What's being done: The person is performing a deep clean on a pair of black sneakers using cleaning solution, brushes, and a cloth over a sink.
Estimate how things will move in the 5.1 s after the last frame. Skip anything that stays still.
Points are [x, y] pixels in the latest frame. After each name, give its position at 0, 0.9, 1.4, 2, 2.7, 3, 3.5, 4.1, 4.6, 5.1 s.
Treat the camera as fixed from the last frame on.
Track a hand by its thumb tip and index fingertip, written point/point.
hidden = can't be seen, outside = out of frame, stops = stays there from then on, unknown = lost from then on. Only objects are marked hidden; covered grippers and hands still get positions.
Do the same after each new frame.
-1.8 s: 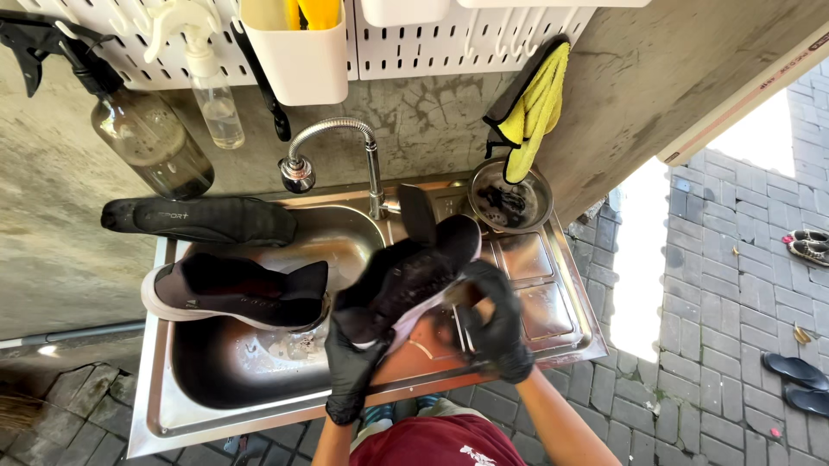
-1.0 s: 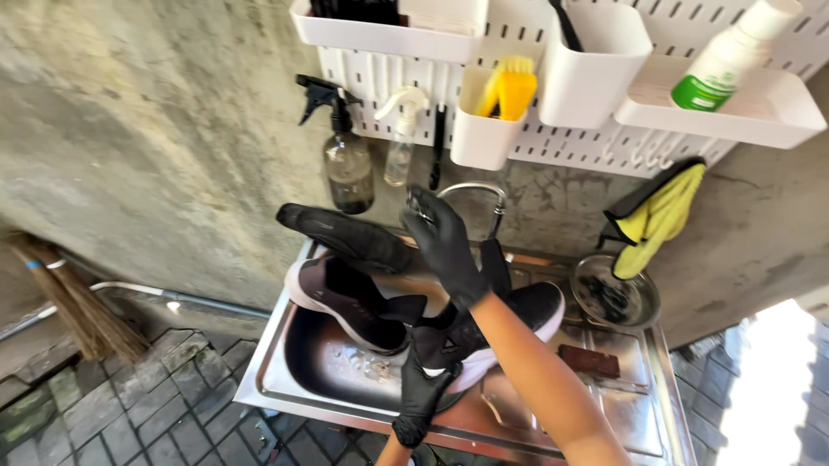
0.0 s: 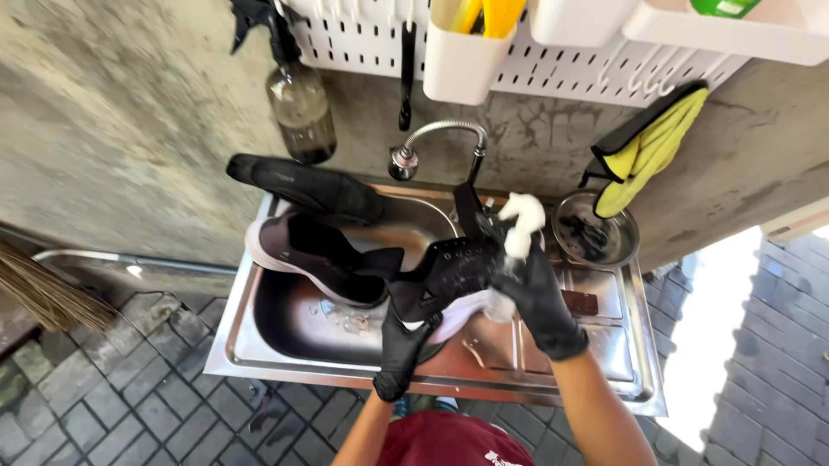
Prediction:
black sneaker with white sole: [453, 276] [473, 280] [477, 283] [478, 281] [472, 293] [474, 293] [466, 290] [462, 296] [459, 302] [456, 303]
small clear spray bottle with white trigger: [513, 254] [526, 340] [514, 340] [504, 340] [587, 325] [584, 320] [594, 245] [527, 190] [362, 86] [360, 79]
left hand: [441, 315]/[410, 285] [447, 322]/[416, 292] [454, 325]/[413, 281] [451, 326]/[415, 284] [441, 338]/[419, 292] [441, 339]/[415, 290] [432, 334]/[405, 290] [436, 335]/[410, 290] stops
right hand: [494, 273]/[510, 228] [506, 341]/[506, 334] [496, 336]/[493, 302] [479, 345]/[475, 308] [574, 314]/[568, 304] [568, 310]/[565, 293] [587, 234]/[582, 214] [529, 198]/[545, 190] [357, 65]/[363, 48] [356, 50]/[355, 35]

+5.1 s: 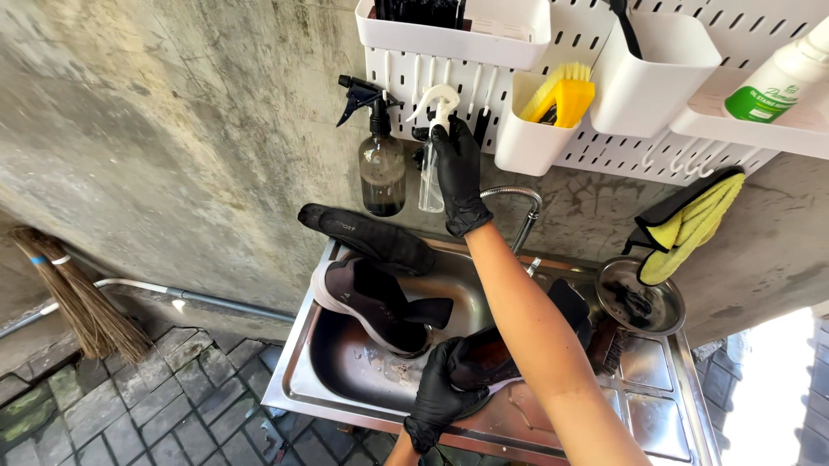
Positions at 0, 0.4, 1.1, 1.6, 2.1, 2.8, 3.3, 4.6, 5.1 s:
black sneaker with white sole: [505, 352] [504, 352] [495, 347] [500, 326] [512, 335] [521, 333] [519, 336] [525, 335] [531, 330]
brown wooden scrub brush: [605, 347] [605, 347] [605, 347] [600, 345] [652, 356] [636, 297] [570, 332] [531, 340] [521, 343]
left hand: [486, 387]/[465, 342] [485, 387]/[465, 344] [485, 379]/[460, 335] [470, 361]/[456, 339] [481, 369]/[467, 349] [503, 367]/[470, 340] [502, 373]/[473, 343] [507, 379]/[480, 345] [517, 375]/[491, 342]
right hand: [437, 125]/[436, 114] [454, 124]/[453, 120] [487, 263]/[484, 240] [600, 350]/[626, 347] [676, 350]/[647, 343] [636, 302]/[651, 295] [574, 347]/[563, 319] [519, 347]/[529, 322] [501, 356]/[519, 328]

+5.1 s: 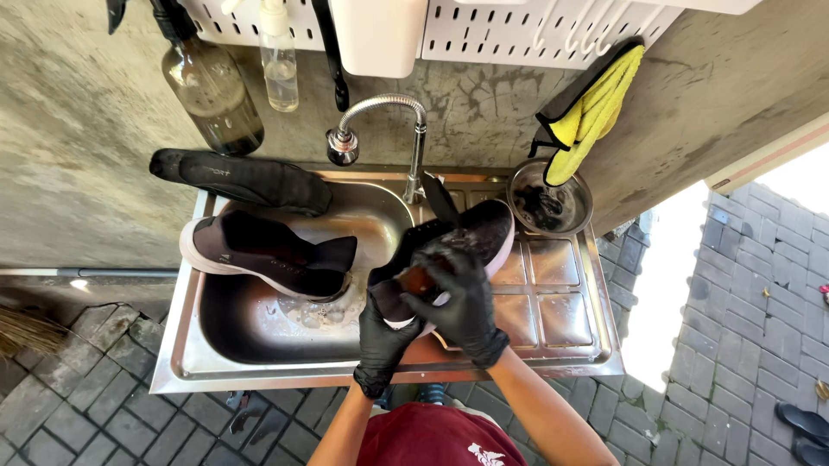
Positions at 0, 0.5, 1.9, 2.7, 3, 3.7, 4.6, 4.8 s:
brown wooden scrub brush: [425, 274] [444, 276] [425, 276] [395, 261] [386, 286] [458, 250] [451, 255] [390, 292]
left hand: [426, 306]/[398, 277] [427, 311]/[397, 279] [440, 317]/[405, 268] [448, 297]/[418, 270] [426, 291]/[395, 272] [423, 286]/[391, 257] [416, 302]/[390, 268] [432, 299]/[391, 259]
right hand: [404, 293]/[418, 260] [441, 274]/[454, 245] [409, 284]/[425, 254] [388, 281]/[403, 222] [374, 322]/[377, 260] [436, 258]/[470, 226] [426, 261]/[458, 225] [359, 316]/[385, 263]

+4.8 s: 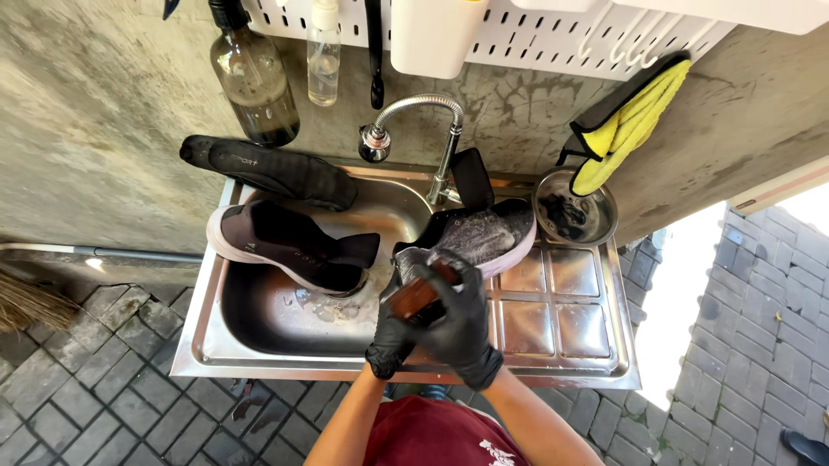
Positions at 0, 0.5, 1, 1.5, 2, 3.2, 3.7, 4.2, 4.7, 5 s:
black sneaker with white sole: [469, 243] [477, 245] [472, 247] [459, 266] [459, 267] [471, 253] [450, 258] [451, 261] [453, 262] [462, 264]
brown wooden scrub brush: [422, 290] [415, 284] [441, 286] [501, 239] [513, 238] [457, 289] [536, 256] [548, 246] [526, 272] [519, 278]
left hand: [453, 300]/[413, 258] [473, 301]/[433, 246] [456, 304]/[426, 261] [448, 314]/[424, 270] [450, 328]/[417, 280] [439, 306]/[415, 265] [419, 310]/[401, 270] [419, 308]/[403, 270] [406, 295]/[384, 254] [399, 274]/[370, 242]
right hand: [385, 312]/[415, 260] [391, 313]/[402, 266] [409, 305]/[441, 252] [478, 239]/[516, 210] [489, 241]/[531, 220] [426, 309]/[454, 262] [510, 263]/[544, 236] [523, 249]/[557, 227] [502, 280]/[530, 253] [496, 288]/[525, 257]

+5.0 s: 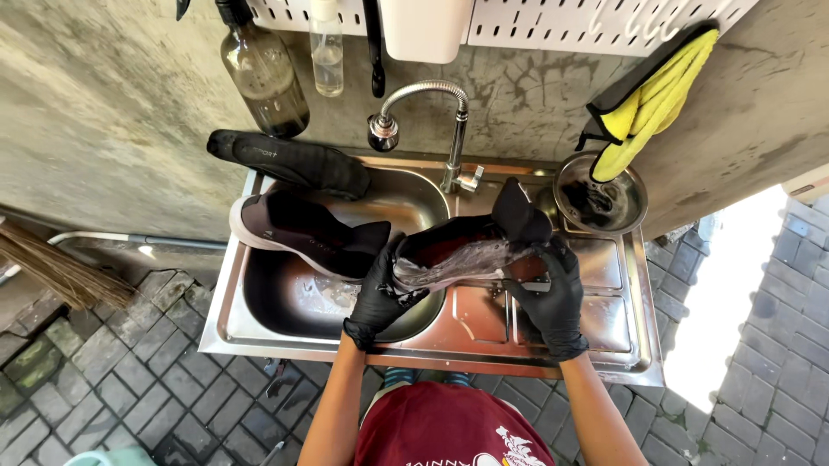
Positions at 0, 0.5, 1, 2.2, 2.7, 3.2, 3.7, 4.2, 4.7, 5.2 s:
brown wooden scrub brush: [528, 267] [591, 263] [549, 269] [542, 250] [547, 243] [545, 265] [534, 287] [564, 297] [528, 304] [507, 297]
left hand: [405, 262]/[377, 229] [468, 261]/[450, 224] [463, 224]/[459, 217] [486, 250]/[480, 255] [484, 253]/[478, 253] [478, 259]/[485, 252] [497, 265]/[495, 243] [498, 265]/[489, 252] [513, 262]/[507, 250] [503, 271]/[502, 256]
right hand: [505, 277]/[535, 246] [593, 270]/[610, 250] [518, 284]/[575, 246] [517, 261]/[560, 221] [523, 256]/[565, 221] [527, 280]/[563, 241] [524, 312]/[562, 271] [526, 318]/[592, 271] [501, 324]/[536, 265] [484, 314]/[508, 261]

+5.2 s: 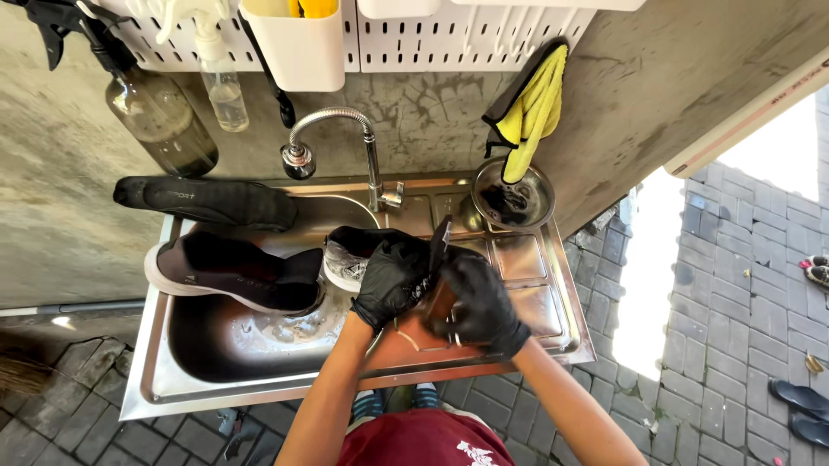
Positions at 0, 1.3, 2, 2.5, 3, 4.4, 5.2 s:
black sneaker with white sole: [404, 263] [410, 269] [432, 238] [432, 237] [434, 234] [417, 226] [420, 220]
brown wooden scrub brush: [440, 303] [528, 284] [510, 274] [459, 283] [438, 282] [404, 295] [389, 300]
left hand: [435, 279]/[433, 264] [444, 278]/[437, 266] [412, 255]/[435, 245] [427, 234]/[415, 224] [432, 232]/[420, 223] [385, 264]/[369, 252] [407, 299]/[378, 249]
right hand: [423, 323]/[436, 268] [522, 303]/[547, 260] [500, 293]/[525, 253] [444, 302]/[478, 253] [422, 308]/[447, 252] [385, 332]/[422, 256] [368, 331]/[394, 259]

